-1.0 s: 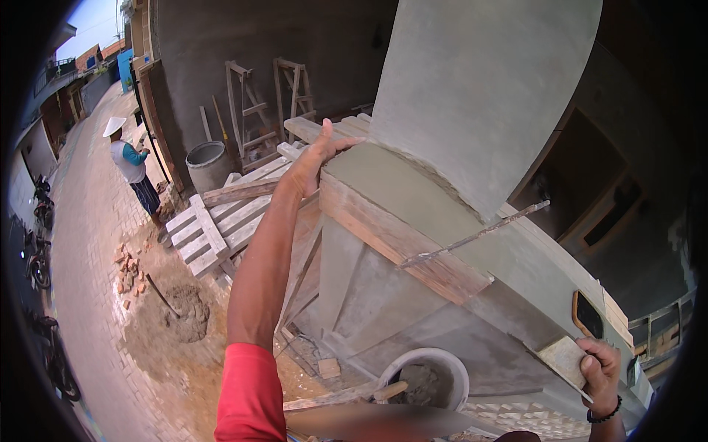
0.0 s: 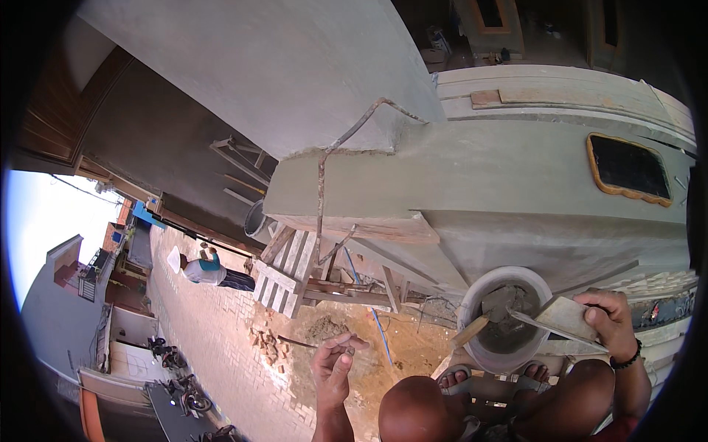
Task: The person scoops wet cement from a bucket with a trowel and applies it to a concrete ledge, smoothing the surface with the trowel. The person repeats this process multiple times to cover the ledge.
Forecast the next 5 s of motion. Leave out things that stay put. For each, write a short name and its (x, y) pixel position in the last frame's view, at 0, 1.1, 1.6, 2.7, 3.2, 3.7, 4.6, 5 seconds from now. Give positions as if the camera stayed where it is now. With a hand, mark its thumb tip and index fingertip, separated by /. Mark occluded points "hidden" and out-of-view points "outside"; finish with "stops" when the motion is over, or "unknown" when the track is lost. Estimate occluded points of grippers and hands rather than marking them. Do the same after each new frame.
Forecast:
rectangular plastering trowel (float): (562, 323) (554, 315) (538, 322) (519, 329) (526, 331) (536, 323) (539, 311) (563, 260)
left hand: (347, 356)/(346, 333) (373, 360)/(366, 337) (466, 354)/(463, 325) (477, 328)/(467, 315) (478, 331)/(467, 320) (481, 333)/(470, 320) (481, 333)/(472, 322) (486, 330)/(475, 316)
right hand: (588, 313)/(577, 305) (576, 304)/(560, 297) (548, 316)/(543, 310) (520, 321)/(524, 322) (525, 315)/(525, 321) (542, 304)/(535, 307) (566, 307)/(546, 294) (598, 280)/(577, 225)

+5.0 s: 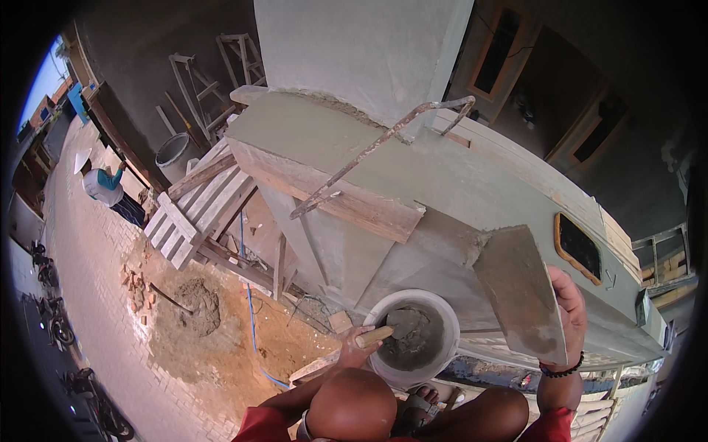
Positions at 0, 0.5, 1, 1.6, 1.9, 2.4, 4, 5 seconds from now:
rectangular plastering trowel (float): (520, 291) (427, 163) (364, 145) (460, 177) (354, 135) (352, 143) (380, 158) (312, 123)
right hand: (554, 309)/(533, 269) (456, 161)/(442, 131) (404, 139)/(385, 111) (491, 183)/(472, 149) (391, 128)/(373, 107) (383, 128)/(367, 111) (420, 148)/(397, 130) (341, 111)/(324, 96)

